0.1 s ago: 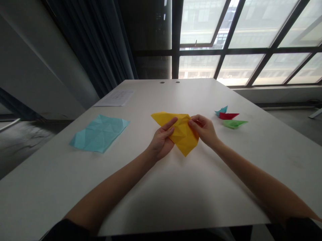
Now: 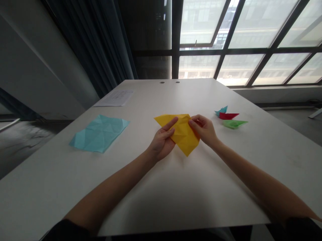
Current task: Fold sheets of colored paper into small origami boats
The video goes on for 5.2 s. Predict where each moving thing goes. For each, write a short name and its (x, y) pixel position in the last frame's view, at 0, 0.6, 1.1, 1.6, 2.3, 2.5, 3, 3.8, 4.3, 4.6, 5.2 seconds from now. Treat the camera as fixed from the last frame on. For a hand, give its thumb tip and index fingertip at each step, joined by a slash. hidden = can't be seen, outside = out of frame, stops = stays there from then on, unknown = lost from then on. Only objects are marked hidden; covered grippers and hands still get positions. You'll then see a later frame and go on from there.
yellow origami paper: (182, 132) (183, 125) (181, 137) (183, 145) (183, 141) (182, 141) (182, 142) (180, 135) (182, 133) (179, 135) (178, 137)
left hand: (176, 128)/(178, 117) (179, 135)/(182, 133) (181, 136)/(182, 127) (182, 139)/(181, 134) (180, 140)/(182, 137) (178, 142)/(180, 141) (179, 141)/(182, 140) (175, 133)/(177, 137) (172, 130)/(176, 129) (172, 128)/(175, 128) (172, 132)/(173, 131)
right hand: (190, 122)/(190, 124) (193, 120)/(194, 120) (187, 130)/(185, 130) (185, 132)/(183, 131) (185, 131)/(184, 134) (185, 131)/(184, 133) (184, 132)/(186, 134) (185, 128)/(182, 132) (191, 121)/(185, 126) stops

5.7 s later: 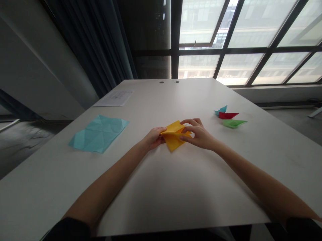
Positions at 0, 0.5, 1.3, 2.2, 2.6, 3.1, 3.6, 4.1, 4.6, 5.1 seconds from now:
yellow origami paper: (175, 136) (175, 130) (181, 128) (177, 130) (179, 134) (178, 139) stops
left hand: (168, 130)/(170, 130) (167, 128)/(168, 128) (176, 134)/(174, 129) (172, 128)/(169, 128) (170, 133)/(170, 127) (176, 141)/(177, 134) (182, 147)/(178, 131) unknown
right hand: (181, 138)/(182, 136) (186, 130)/(187, 131) (185, 128)/(183, 124) (181, 133)/(180, 128) (183, 134)/(183, 128) (182, 138)/(178, 133) (181, 140)/(178, 131) (182, 141)/(180, 130) (182, 141)/(182, 131) (186, 138)/(185, 136)

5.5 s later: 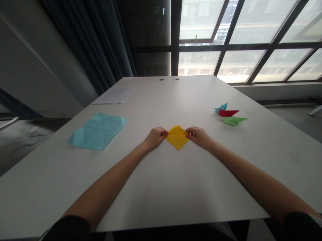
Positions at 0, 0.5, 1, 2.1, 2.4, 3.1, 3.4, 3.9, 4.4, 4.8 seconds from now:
yellow origami paper: (178, 137) (177, 137) (177, 137) (177, 134) (177, 134) (177, 134) (178, 135) (173, 133) (173, 134) (178, 129)
left hand: (167, 135)/(169, 135) (167, 134)/(169, 135) (168, 139)/(171, 139) (175, 145)/(177, 140) (176, 144)/(177, 142) (176, 144)/(177, 142) (174, 146)/(174, 142) (173, 147)/(169, 140) (173, 144)/(172, 142) (172, 136)/(175, 132)
right hand: (187, 136)/(185, 134) (188, 135)/(184, 135) (188, 138)/(182, 138) (185, 141)/(179, 140) (186, 141)/(180, 141) (188, 139)/(183, 137) (192, 135)/(191, 136) (191, 133)/(189, 132) (190, 133)/(187, 132) (190, 130)/(187, 130)

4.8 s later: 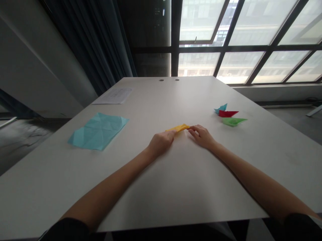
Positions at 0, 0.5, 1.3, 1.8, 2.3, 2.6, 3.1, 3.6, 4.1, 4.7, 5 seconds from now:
yellow origami paper: (179, 129) (182, 137) (179, 138) (177, 136) (177, 135) (178, 135) (179, 136) stops
left hand: (173, 136)/(175, 133) (179, 142)/(179, 140) (170, 136)/(172, 132) (169, 136)/(172, 137) (165, 137)/(171, 136) (169, 144)/(171, 137) (169, 140)/(171, 137) (173, 142)/(174, 138) (167, 136)/(170, 138) (167, 137)/(169, 139) (171, 138)/(172, 139)
right hand: (190, 131)/(187, 131) (187, 136)/(185, 135) (186, 139)/(181, 135) (182, 150)/(178, 144) (184, 146)/(178, 137) (186, 142)/(180, 135) (187, 141)/(184, 132) (188, 135)/(186, 135) (189, 137)/(188, 137) (191, 137)/(189, 138) (187, 138)/(188, 139)

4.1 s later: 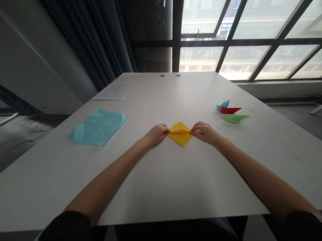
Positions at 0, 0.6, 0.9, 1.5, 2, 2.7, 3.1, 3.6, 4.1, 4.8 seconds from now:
left hand: (169, 132)/(171, 134) (168, 133)/(170, 135) (173, 134)/(173, 135) (172, 136)/(173, 137) (170, 140)/(171, 140) (174, 145)/(182, 139) (177, 144)/(182, 139) (188, 154)/(189, 141) (187, 158)/(187, 143) (187, 159)/(184, 142)

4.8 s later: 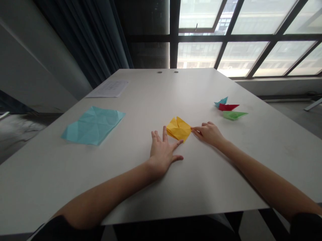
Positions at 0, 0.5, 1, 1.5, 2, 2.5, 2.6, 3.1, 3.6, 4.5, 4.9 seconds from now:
left hand: (184, 157)/(180, 140) (185, 143)/(182, 135) (183, 142)/(181, 133) (183, 144)/(181, 134) (182, 146)/(180, 134) (177, 132)/(173, 125) (174, 129)/(171, 125) (171, 124)/(170, 119) (174, 127)/(176, 120) (173, 134)/(178, 133) (174, 138)/(179, 134)
right hand: (193, 130)/(192, 129) (190, 133)/(188, 133) (187, 136)/(182, 132) (186, 136)/(181, 131) (194, 131)/(194, 132) (188, 136)/(186, 136) (188, 137)/(185, 137) (187, 138)/(185, 137) (188, 138)/(184, 132) (188, 137)/(181, 131) (188, 138)/(180, 133)

